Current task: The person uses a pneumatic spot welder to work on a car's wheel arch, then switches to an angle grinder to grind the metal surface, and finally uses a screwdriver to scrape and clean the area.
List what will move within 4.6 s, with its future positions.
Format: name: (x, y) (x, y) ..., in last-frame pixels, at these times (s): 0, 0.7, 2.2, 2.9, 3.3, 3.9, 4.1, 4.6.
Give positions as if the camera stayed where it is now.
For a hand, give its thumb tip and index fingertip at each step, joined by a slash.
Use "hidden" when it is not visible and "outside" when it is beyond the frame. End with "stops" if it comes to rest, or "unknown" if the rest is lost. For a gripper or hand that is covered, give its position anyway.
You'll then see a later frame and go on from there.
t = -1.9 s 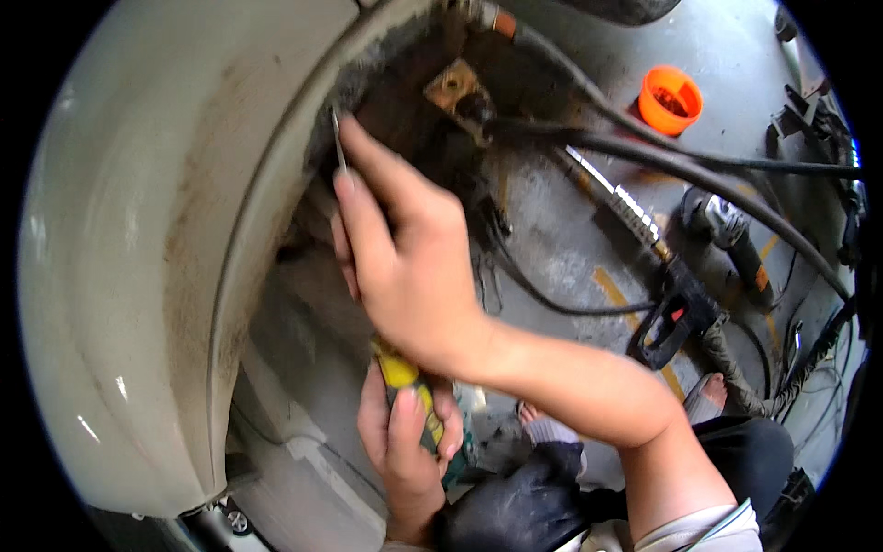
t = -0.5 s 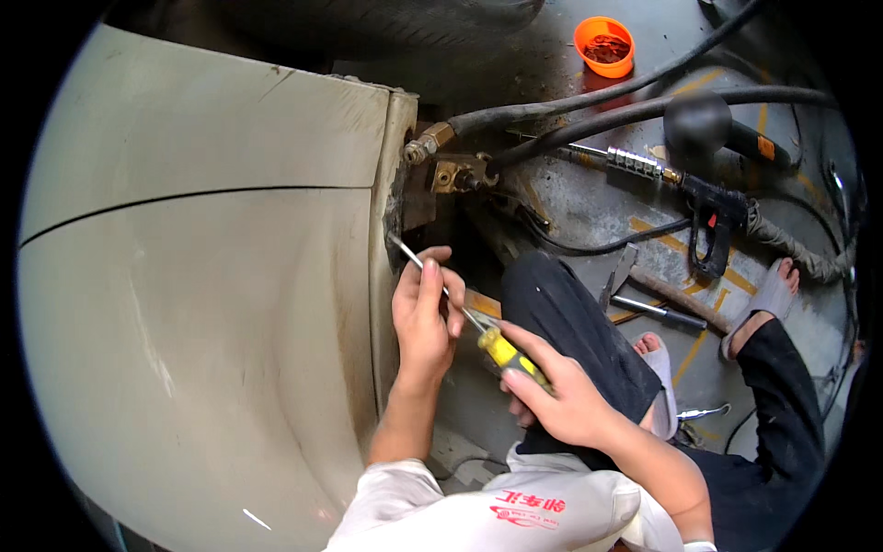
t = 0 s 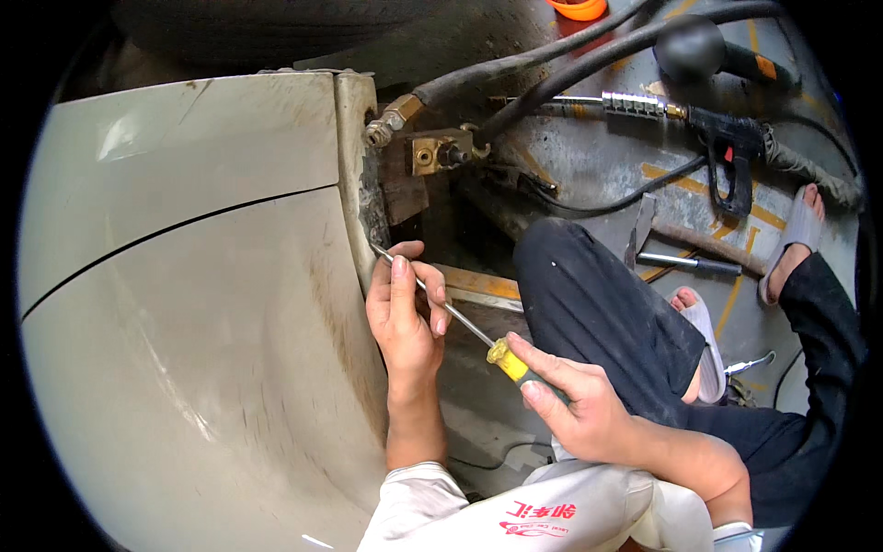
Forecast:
yellow and green screwdriver: (491, 345) (477, 352) (484, 348) (477, 360) (484, 353) (487, 343) (488, 337) (493, 330)
left hand: (396, 258)/(420, 244) (384, 250)/(414, 257) (391, 247)/(414, 258) (397, 251)/(415, 267) (393, 256)/(412, 270) (392, 248)/(412, 262) stops
right hand: (530, 391)/(516, 337) (509, 399)/(498, 337) (515, 384)/(499, 328) (516, 390)/(488, 357) (528, 391)/(500, 352) (525, 388)/(508, 323) (535, 373)/(502, 335) (526, 382)/(510, 317)

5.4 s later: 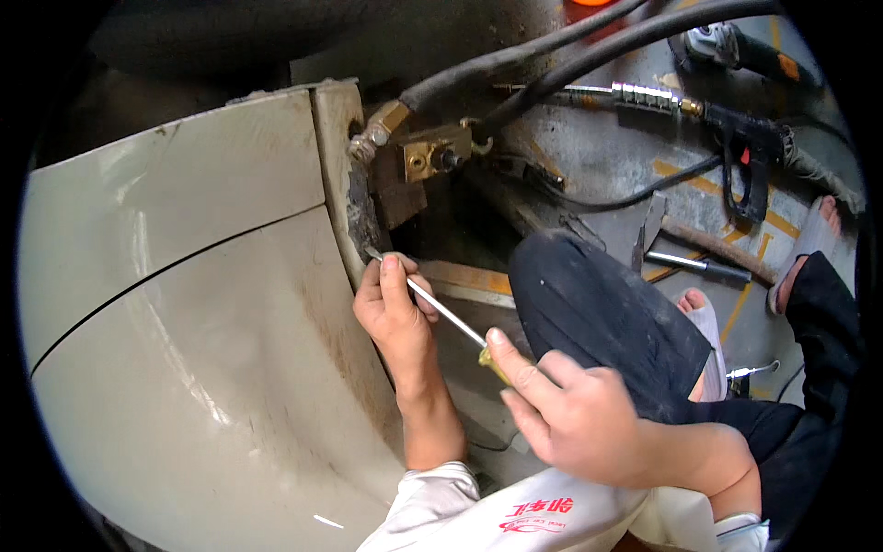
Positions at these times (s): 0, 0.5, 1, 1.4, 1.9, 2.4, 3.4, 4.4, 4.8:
yellow and green screwdriver: (484, 346) (472, 333) (466, 332) (482, 327) (465, 335) (471, 330) (463, 341) (692, 176) (689, 186)
left hand: (387, 257)/(410, 272) (380, 251)/(404, 266) (379, 248)/(401, 264) (381, 249)/(404, 265) (381, 243)/(402, 257) (388, 255)/(407, 253) (386, 247)/(405, 252) (608, 137)/(599, 152) (586, 103)/(587, 110)
right hand: (511, 401)/(491, 342) (506, 390)/(492, 327) (507, 364)/(481, 332) (516, 378)/(500, 314) (510, 357)/(477, 333) (492, 360)/(485, 307) (497, 360)/(467, 334) (704, 193)/(706, 176) (755, 188)/(752, 180)

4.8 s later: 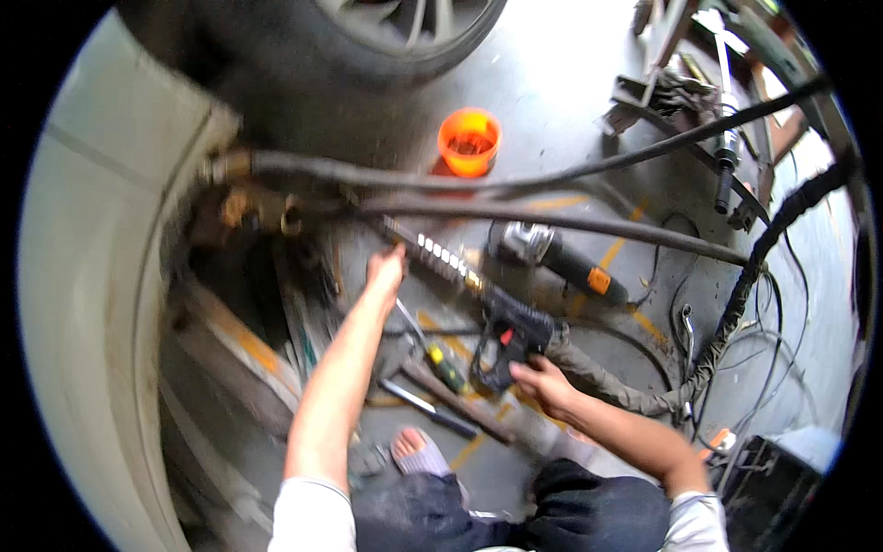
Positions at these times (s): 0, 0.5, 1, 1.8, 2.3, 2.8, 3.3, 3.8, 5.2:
spot welder gun with chrome slide hammer: (447, 259) (482, 253) (482, 357) (443, 341) (430, 345) (417, 341) (422, 337) (425, 335) (406, 351)
left hand: (406, 242)/(406, 247) (439, 224)/(432, 230) (436, 305)/(445, 319) (340, 271)/(358, 330) (331, 291)/(328, 335) (308, 281)/(308, 328) (306, 276)/(306, 322) (308, 271)/(309, 318) (270, 301)/(296, 326)
right hand: (517, 367)/(522, 361) (523, 366)/(527, 371) (588, 428)/(564, 426) (568, 441)/(553, 440) (550, 449)/(541, 439) (542, 451)/(531, 449) (544, 453)/(542, 458) (545, 459)/(541, 454) (566, 495)/(552, 496)

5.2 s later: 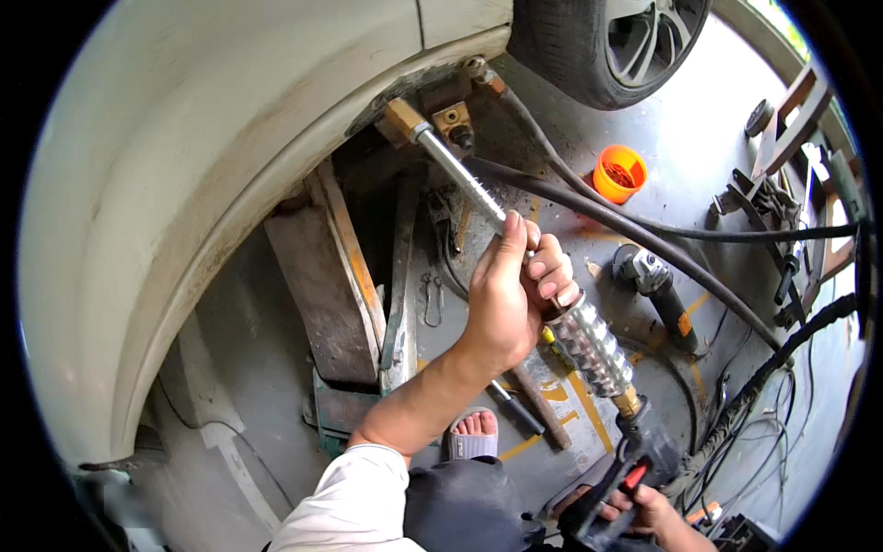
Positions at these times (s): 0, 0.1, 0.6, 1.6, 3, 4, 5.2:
spot welder gun with chrome slide hammer: (568, 317) (584, 318) (561, 340) (542, 345) (540, 348) (536, 349) (528, 347)
left hand: (505, 212)/(531, 246) (520, 207)/(549, 241) (517, 230)/(534, 265) (503, 243)/(520, 255) (506, 221)/(484, 277) (512, 231)/(489, 278) (520, 244)/(542, 257)
right hand: (640, 491)/(618, 496) (666, 512)/(644, 513) (620, 528)/(607, 523) (606, 529)/(598, 524) (590, 529)/(584, 527) stops

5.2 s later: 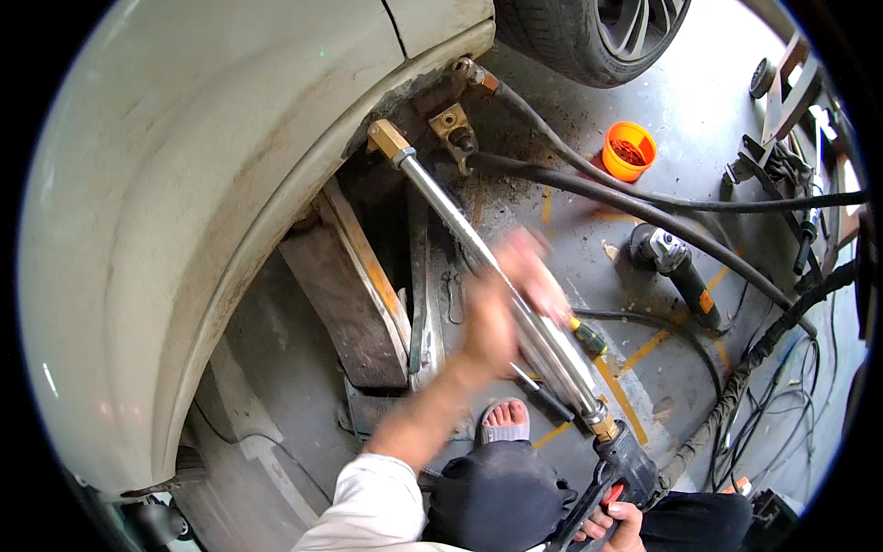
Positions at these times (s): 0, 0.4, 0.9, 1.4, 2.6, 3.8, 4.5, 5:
spot welder gun with chrome slide hammer: (544, 345) (562, 358) (552, 344) (551, 342) (548, 357) (548, 346) (551, 350) (558, 351)
left hand: (523, 250)/(547, 261) (559, 292)/(579, 324) (526, 254)/(530, 327) (523, 253)/(530, 328) (552, 295)/(549, 307) (556, 281)/(566, 283) (514, 317)/(542, 287) (546, 312)/(539, 293)

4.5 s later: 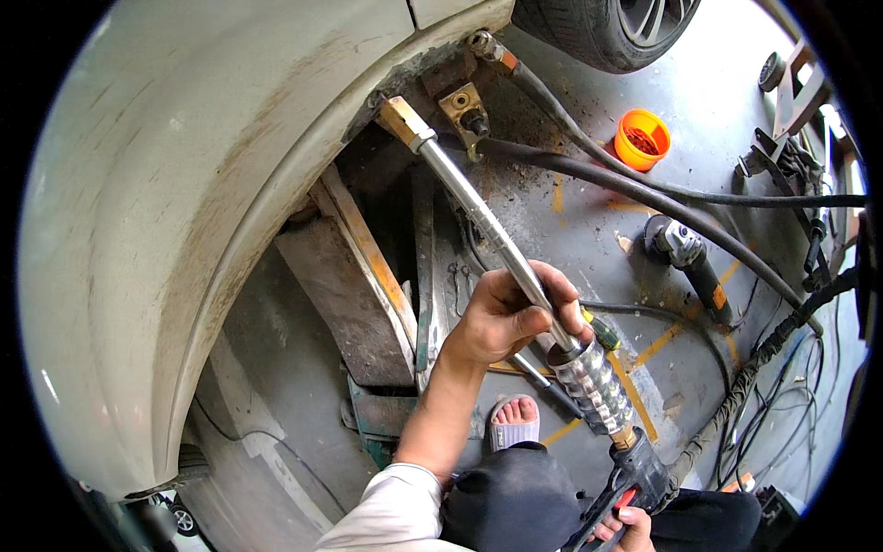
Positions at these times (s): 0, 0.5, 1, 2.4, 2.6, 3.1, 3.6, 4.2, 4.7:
left hand: (541, 322)/(568, 287) (573, 315)/(563, 292) (571, 309)/(554, 306) (561, 322)/(562, 305) (563, 322)/(558, 308) (560, 322)/(555, 307) (551, 324)/(556, 301) (528, 257)/(512, 295) (554, 275)/(550, 303)

